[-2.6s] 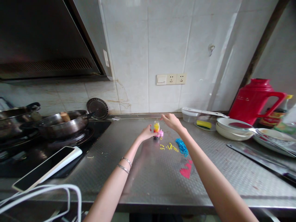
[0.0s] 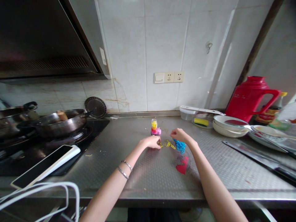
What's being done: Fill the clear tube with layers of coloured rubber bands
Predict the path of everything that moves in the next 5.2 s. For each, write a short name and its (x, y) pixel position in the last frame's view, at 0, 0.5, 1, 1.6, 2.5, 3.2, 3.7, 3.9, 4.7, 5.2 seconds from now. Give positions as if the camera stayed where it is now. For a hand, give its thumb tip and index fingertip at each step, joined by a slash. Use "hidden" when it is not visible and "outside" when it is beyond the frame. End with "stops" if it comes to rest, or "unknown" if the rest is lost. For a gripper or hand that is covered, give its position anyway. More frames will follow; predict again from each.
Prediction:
small bunch of yellow rubber bands: (160, 146) (161, 146) (152, 121) (154, 120) hidden hidden hidden hidden hidden hidden
small bunch of yellow rubber bands: (173, 147) (173, 147) (173, 147) (173, 147) (173, 147) (173, 147) (166, 140) (164, 137) (154, 118) (153, 120)
left hand: (160, 149)/(160, 143) (158, 147)/(160, 147) (151, 122)/(152, 123) (154, 120)/(155, 121) (148, 128)/(149, 130) (149, 133)/(150, 132) (147, 134)/(149, 133) stops
right hand: (173, 136)/(172, 138) (171, 135)/(170, 137) (170, 135)/(169, 137) (168, 136)/(168, 137) (167, 144)/(169, 141) (170, 144)/(166, 143) (168, 140)/(165, 141) (167, 138)/(164, 138) (155, 116)/(154, 115) (155, 118)/(153, 117)

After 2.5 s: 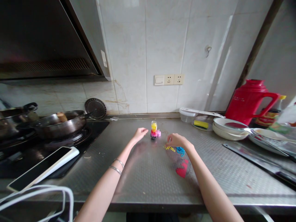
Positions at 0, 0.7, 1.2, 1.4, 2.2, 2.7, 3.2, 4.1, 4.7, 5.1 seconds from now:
small bunch of yellow rubber bands: (172, 149) (172, 149) (166, 142) (164, 139) (154, 120) (153, 122) hidden hidden hidden hidden
left hand: (148, 130)/(148, 132) (148, 135)/(150, 134) (147, 137)/(149, 135) (146, 137)/(148, 135) (146, 136)/(148, 135) (145, 136)/(148, 135) (146, 137)/(148, 137) (164, 149)/(163, 144) (165, 145)/(166, 146) (165, 146)/(165, 147)
right hand: (167, 147)/(168, 143) (170, 147)/(166, 146) (168, 143)/(165, 143) (166, 141)/(164, 140) (155, 118)/(154, 117) (155, 121)/(153, 120) (167, 129)/(163, 126) (175, 133)/(170, 132) (173, 134)/(169, 133) (173, 134)/(168, 134)

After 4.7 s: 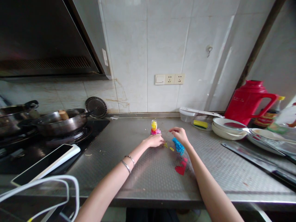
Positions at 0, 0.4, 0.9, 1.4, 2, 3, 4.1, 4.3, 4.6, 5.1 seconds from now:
small bunch of yellow rubber bands: (166, 145) (166, 145) (166, 146) (162, 126) (156, 119) hidden hidden hidden hidden hidden
yellow rubber band: (172, 149) (172, 149) (172, 149) (172, 149) (172, 149) (172, 149) (168, 145) (164, 141) (160, 126) (155, 119)
left hand: (165, 143)/(166, 145) (165, 144)/(165, 145) (165, 145)/(164, 145) (159, 128)/(159, 128) (153, 120)/(154, 121) unknown
right hand: (173, 132)/(169, 132) (173, 133)/(168, 133) (172, 133)/(167, 133) (171, 133)/(167, 134) (170, 133)/(166, 134) (169, 135)/(167, 135) (168, 147)/(164, 144) (166, 141)/(164, 141) (161, 126)/(160, 126) (156, 119)/(155, 119)

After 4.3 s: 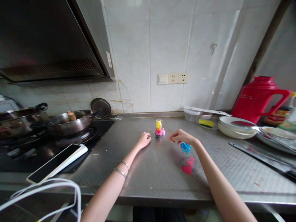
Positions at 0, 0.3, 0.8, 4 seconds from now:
yellow rubber band: (170, 140) (165, 126) (159, 119) hidden
left hand: (150, 138)/(151, 138) (150, 138)/(151, 137) (150, 138)/(151, 137) (163, 134)/(160, 131)
right hand: (171, 141)/(169, 141) (166, 126)/(165, 126) (161, 118)/(159, 118) (153, 115)/(158, 123)

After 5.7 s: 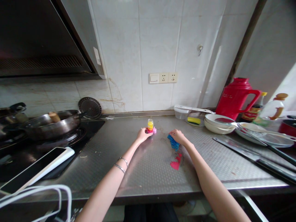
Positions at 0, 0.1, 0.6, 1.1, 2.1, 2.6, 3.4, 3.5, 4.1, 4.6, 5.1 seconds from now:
clear tube with pink attachment: (150, 126) (153, 127) (158, 129) stops
small bunch of blue rubber bands: hidden hidden (169, 137) (169, 138) (166, 127) (158, 119) (158, 122) stops
left hand: (154, 134)/(152, 130) (155, 135)/(154, 131) (160, 137)/(158, 134) (149, 134)/(153, 129) (141, 134)/(145, 132) (141, 134)/(145, 133) (141, 134)/(145, 133) (141, 134)/(145, 133) (141, 133)/(144, 132) (144, 125)/(146, 122) (179, 147)/(176, 142)
right hand: (171, 134)/(169, 135) (170, 134)/(169, 135) (170, 137)/(169, 137) (171, 137)/(170, 137) (167, 126)/(166, 127) (160, 120)/(158, 120) (161, 117)/(161, 118) (166, 119)/(166, 122) (178, 131)/(177, 134) stops

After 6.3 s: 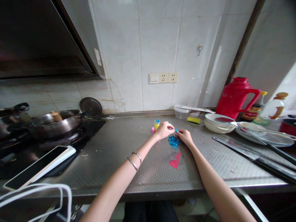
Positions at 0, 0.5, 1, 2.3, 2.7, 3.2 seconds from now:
small bunch of blue rubber bands: (176, 131) (159, 116) (158, 121) stops
left hand: (175, 130)/(174, 130) (158, 116)/(158, 117) (158, 121)/(158, 121) (144, 130)/(146, 129) (144, 131)/(145, 130) (143, 132)/(144, 131)
right hand: (178, 132)/(176, 135) (178, 132)/(176, 136) (178, 132)/(176, 136) (177, 133)/(176, 136) (171, 137)/(171, 136) (172, 138)/(172, 138)

